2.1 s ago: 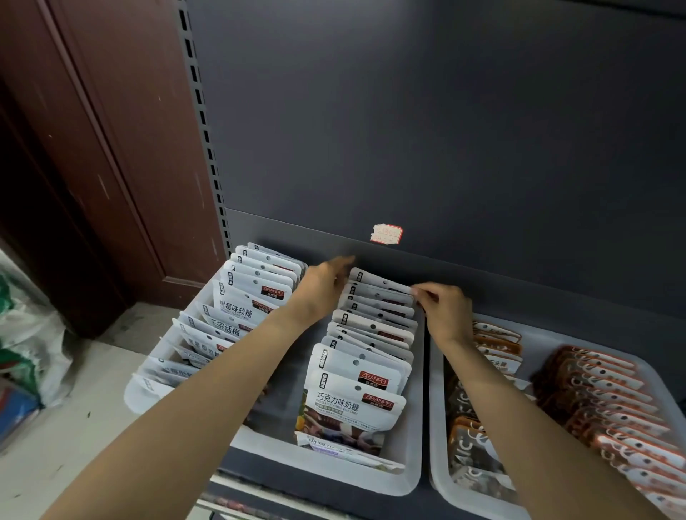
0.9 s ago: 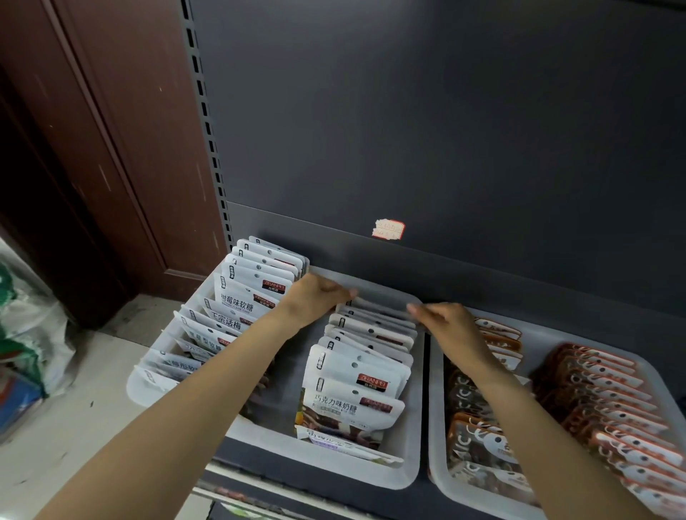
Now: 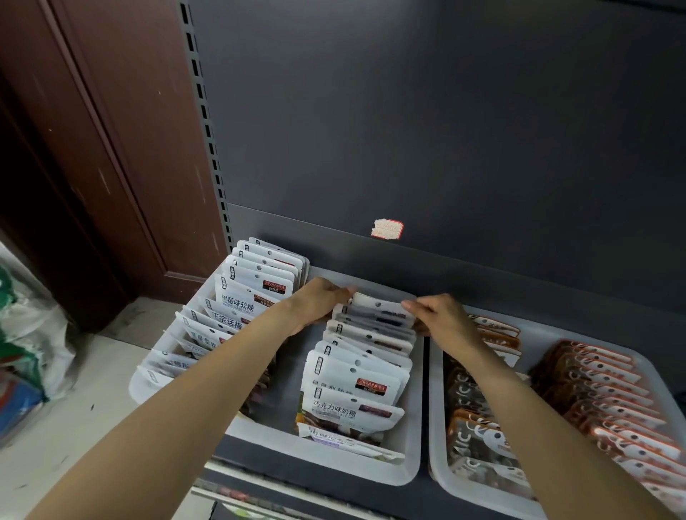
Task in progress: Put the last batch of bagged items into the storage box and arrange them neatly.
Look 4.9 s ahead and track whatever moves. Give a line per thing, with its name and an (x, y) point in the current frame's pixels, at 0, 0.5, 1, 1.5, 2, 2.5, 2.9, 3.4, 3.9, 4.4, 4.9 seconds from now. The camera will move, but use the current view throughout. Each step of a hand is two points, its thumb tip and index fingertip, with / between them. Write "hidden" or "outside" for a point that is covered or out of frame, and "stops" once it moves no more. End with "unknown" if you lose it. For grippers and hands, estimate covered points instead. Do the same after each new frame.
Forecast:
left hand: (354, 289)/(358, 298) (351, 285)/(354, 291) (368, 301)/(364, 275) (363, 336)/(368, 287) (375, 304)/(357, 262) (349, 304)/(344, 297) (349, 306)/(340, 323) (347, 291)/(340, 283) (348, 286)/(347, 282) (342, 255)/(357, 276) (330, 322)/(328, 324)
right hand: (402, 301)/(403, 320) (397, 304)/(392, 301) (404, 312)/(396, 305) (393, 322)/(385, 323) (412, 304)/(405, 281) (417, 310)/(422, 284) (400, 334)/(398, 323) (395, 325)/(415, 286) (396, 325)/(416, 283) (400, 308)/(421, 286) (400, 349)/(400, 335)

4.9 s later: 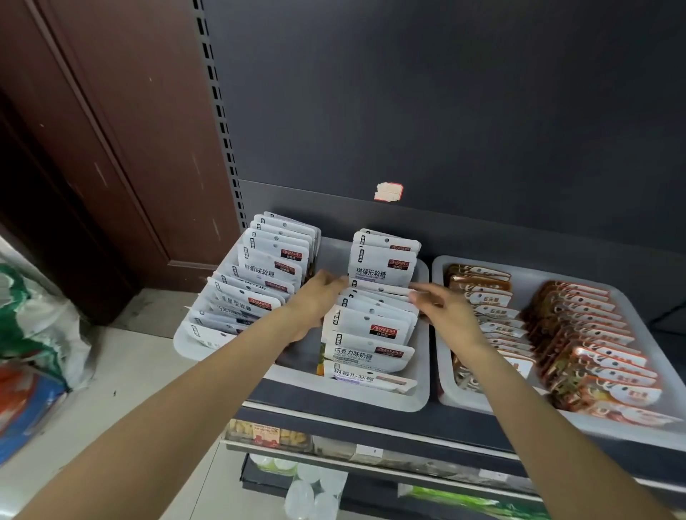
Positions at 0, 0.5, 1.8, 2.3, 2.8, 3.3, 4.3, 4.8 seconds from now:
row of white candy bags: (375, 300) (381, 297) (373, 309) (372, 314) (374, 314) (380, 306) stops
left hand: (346, 276)/(343, 280) (357, 280)/(351, 257) (338, 295)/(345, 292) (341, 293)/(368, 313) (331, 295)/(336, 294) (358, 243)/(377, 272) (355, 265)/(354, 256) (353, 252)/(363, 268)
right hand: (409, 293)/(407, 284) (409, 287)/(404, 279) (404, 325)/(402, 305) (403, 334)/(410, 313) (417, 321)/(427, 309) (416, 280)/(411, 283) (420, 274)/(416, 275) (412, 283)/(411, 281)

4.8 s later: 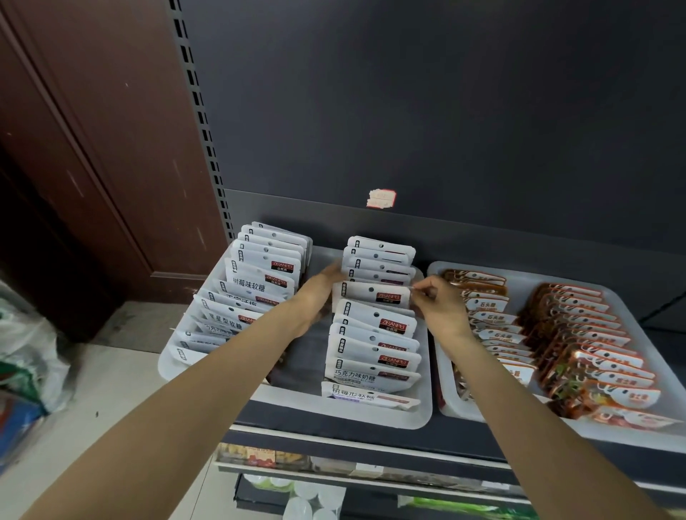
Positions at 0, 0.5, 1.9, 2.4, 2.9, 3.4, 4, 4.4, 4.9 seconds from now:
left hand: (347, 262)/(358, 278) (355, 242)/(370, 261) (361, 264)/(365, 238) (348, 252)/(360, 256) (296, 265)/(304, 244) (231, 291)/(240, 259) (317, 291)/(327, 271) (375, 362)/(387, 288) (388, 372)/(396, 298)
right hand: (409, 291)/(408, 290) (413, 271)/(413, 258) (406, 258)/(405, 243) (398, 260)/(405, 246) (352, 257)/(357, 228) (252, 288)/(270, 261) (385, 298)/(388, 270) (392, 288)/(397, 264) (387, 318)/(397, 280)

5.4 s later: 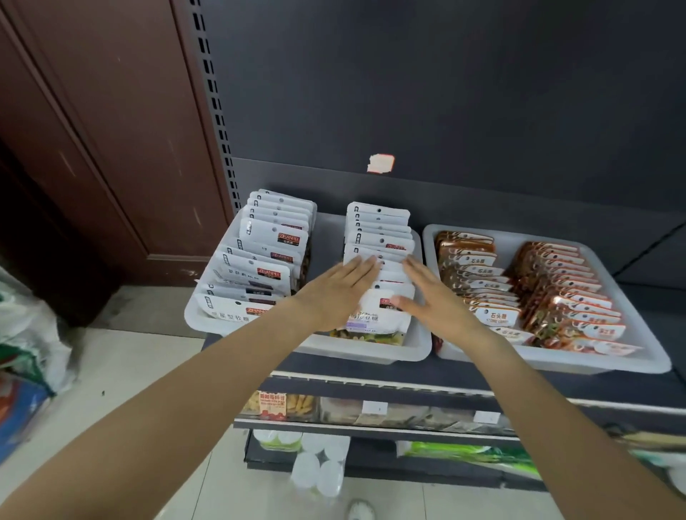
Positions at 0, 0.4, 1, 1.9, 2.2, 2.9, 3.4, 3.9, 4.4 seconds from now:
left hand: (359, 299)/(377, 258) (359, 323)/(381, 254) (361, 318)/(369, 244) (345, 306)/(336, 297) (345, 297)/(340, 291) (347, 248)/(346, 239) (373, 252)/(383, 225) (365, 264)/(376, 250) (372, 256)/(374, 232)
right hand: (390, 295)/(399, 257) (396, 321)/(399, 261) (394, 321)/(402, 261) (405, 300)/(408, 293) (402, 295)/(403, 294) (415, 258)/(411, 244) (407, 259)/(405, 234) (408, 249)/(403, 245) (408, 242)/(401, 238)

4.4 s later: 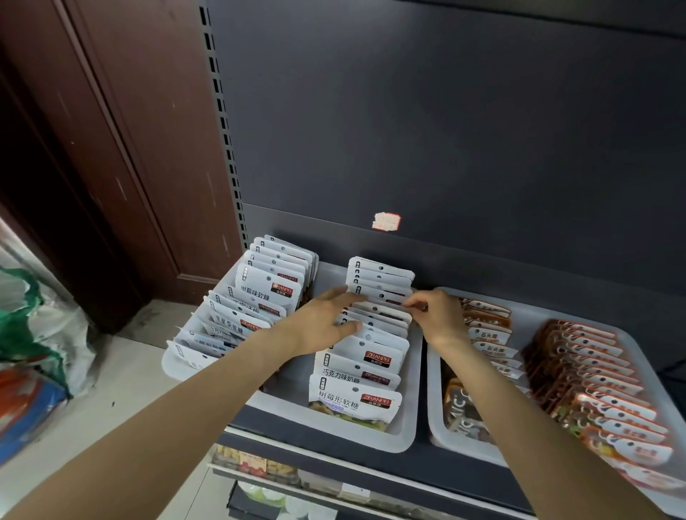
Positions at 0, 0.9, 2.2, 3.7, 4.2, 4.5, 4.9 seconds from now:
left hand: (360, 320)/(369, 293) (344, 318)/(357, 316) (359, 289)/(365, 289) (361, 285)/(371, 266) (353, 270)/(356, 261) (356, 271)/(356, 267) (356, 280)/(357, 259)
right hand: (407, 307)/(400, 301) (402, 288)/(401, 272) (400, 301)/(408, 285) (397, 294)/(404, 269) (415, 291)/(413, 281) (409, 289)/(410, 285) (406, 286)/(405, 286)

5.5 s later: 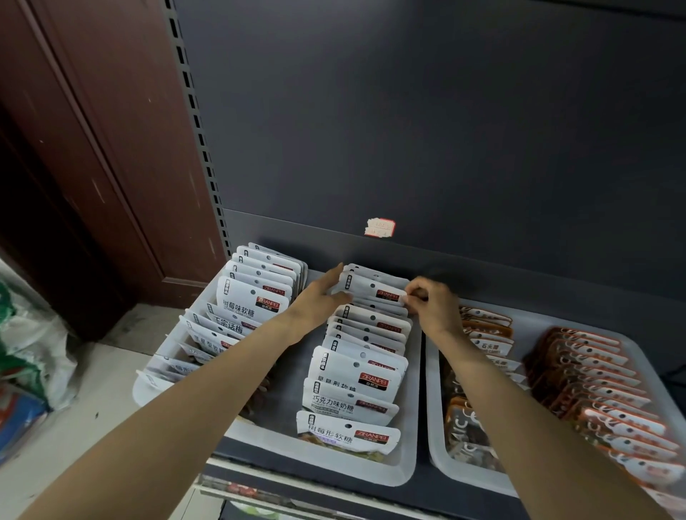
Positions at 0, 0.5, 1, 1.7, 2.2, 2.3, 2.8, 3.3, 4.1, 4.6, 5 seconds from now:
left hand: (350, 293)/(352, 265) (325, 284)/(333, 276) (339, 278)/(346, 266) (343, 283)/(342, 268) (339, 276)/(344, 270) (339, 279)/(344, 277) (332, 285)/(333, 280) (327, 307)/(335, 308) (352, 276)/(349, 267) (349, 275)/(359, 293) (361, 269)/(356, 278)
right hand: (404, 294)/(404, 292) (403, 299)/(400, 296) (404, 290)/(407, 282) (409, 294)/(408, 289) (407, 294)/(414, 269) (408, 294)/(410, 268) (400, 291)/(397, 290) (397, 304)/(392, 301) (404, 306)/(412, 290) (389, 316)/(408, 289) (395, 304)/(415, 283)

